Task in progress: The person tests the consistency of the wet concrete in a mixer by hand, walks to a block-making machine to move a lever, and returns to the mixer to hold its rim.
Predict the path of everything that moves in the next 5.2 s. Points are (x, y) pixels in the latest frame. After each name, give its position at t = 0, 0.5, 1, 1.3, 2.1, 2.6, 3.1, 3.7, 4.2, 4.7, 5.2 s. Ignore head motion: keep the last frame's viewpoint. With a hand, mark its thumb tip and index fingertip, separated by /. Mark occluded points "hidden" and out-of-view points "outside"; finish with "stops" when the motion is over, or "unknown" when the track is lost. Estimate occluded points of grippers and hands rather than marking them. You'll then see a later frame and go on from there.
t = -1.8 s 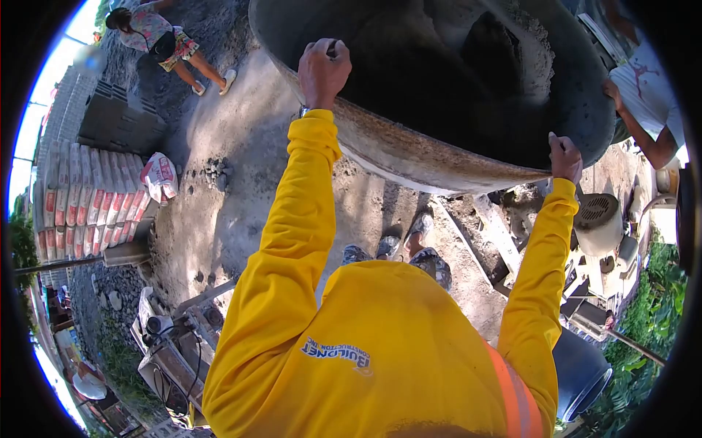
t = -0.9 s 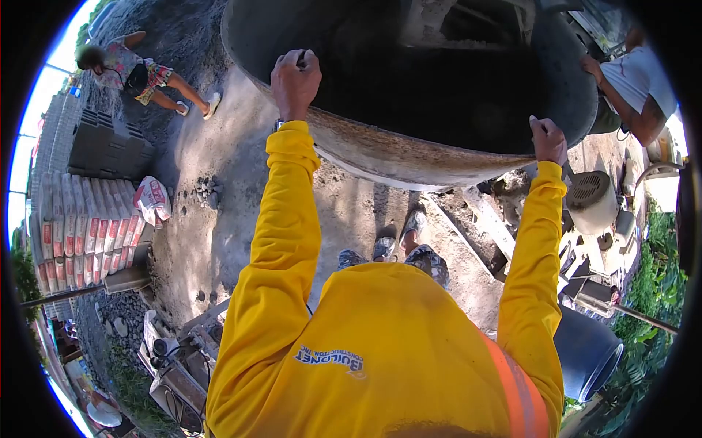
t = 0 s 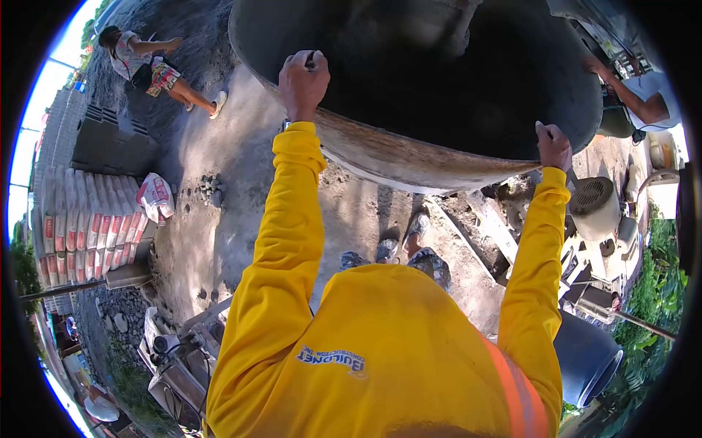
left hand: (319, 54)/(312, 54) (316, 53)/(309, 54) (314, 53)/(307, 54) (313, 53)/(306, 53) (296, 52)/(294, 47) (303, 52)/(298, 45) (302, 52)/(298, 45) (307, 52)/(305, 45) (311, 48)/(311, 47) (331, 55)/(329, 52) (332, 56)/(323, 56)
right hand: (539, 123)/(543, 131) (539, 121)/(542, 132) (539, 121)/(542, 132) (539, 121)/(541, 132) (539, 122)/(542, 130) (540, 122)/(544, 132) (540, 122)/(543, 132) (542, 120)/(544, 132) (552, 121)/(550, 126) stops

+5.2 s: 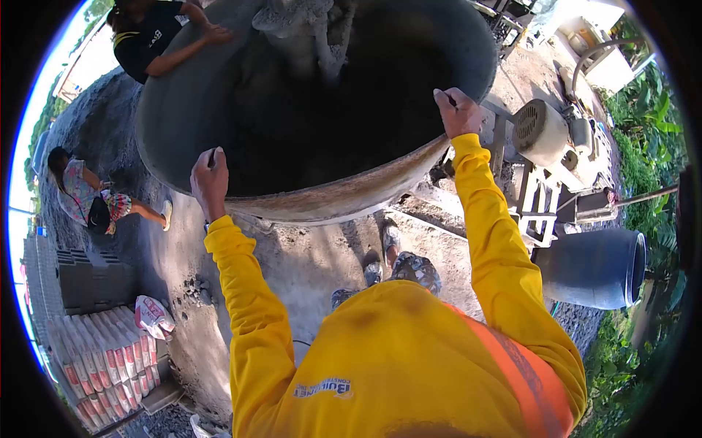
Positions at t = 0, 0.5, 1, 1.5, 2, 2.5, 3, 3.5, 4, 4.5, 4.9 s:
left hand: (217, 148)/(213, 150) (220, 149)/(215, 150) (219, 150)/(213, 149) (207, 152)/(202, 150) (191, 157)/(192, 153) (192, 157)/(194, 151) (193, 156)/(199, 152) (192, 155)/(201, 152) (192, 156)/(200, 155) stops

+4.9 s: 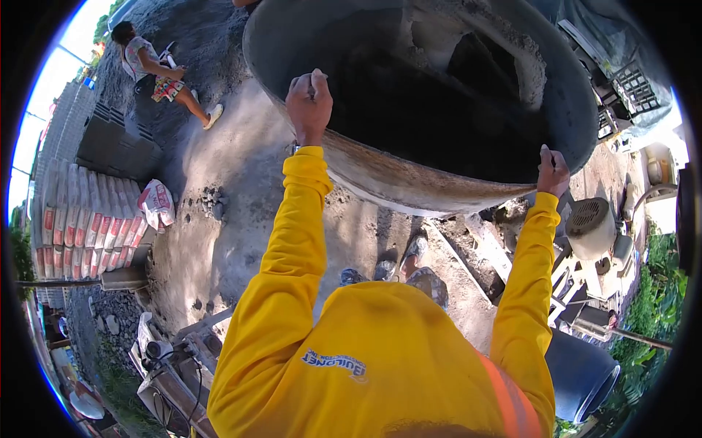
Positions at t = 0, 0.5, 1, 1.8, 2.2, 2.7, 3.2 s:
left hand: (318, 73)/(321, 77) (333, 76)/(324, 86) (319, 74)/(318, 78) (317, 76)/(318, 75) (309, 77)/(312, 74) (315, 74)/(316, 70) (318, 87)/(310, 81)
right hand: (546, 147)/(544, 154) (545, 146)/(544, 152) (544, 146)/(544, 153) (546, 147)/(546, 154) (545, 147)/(545, 154) (552, 150)/(550, 156) (449, 346)/(448, 349)

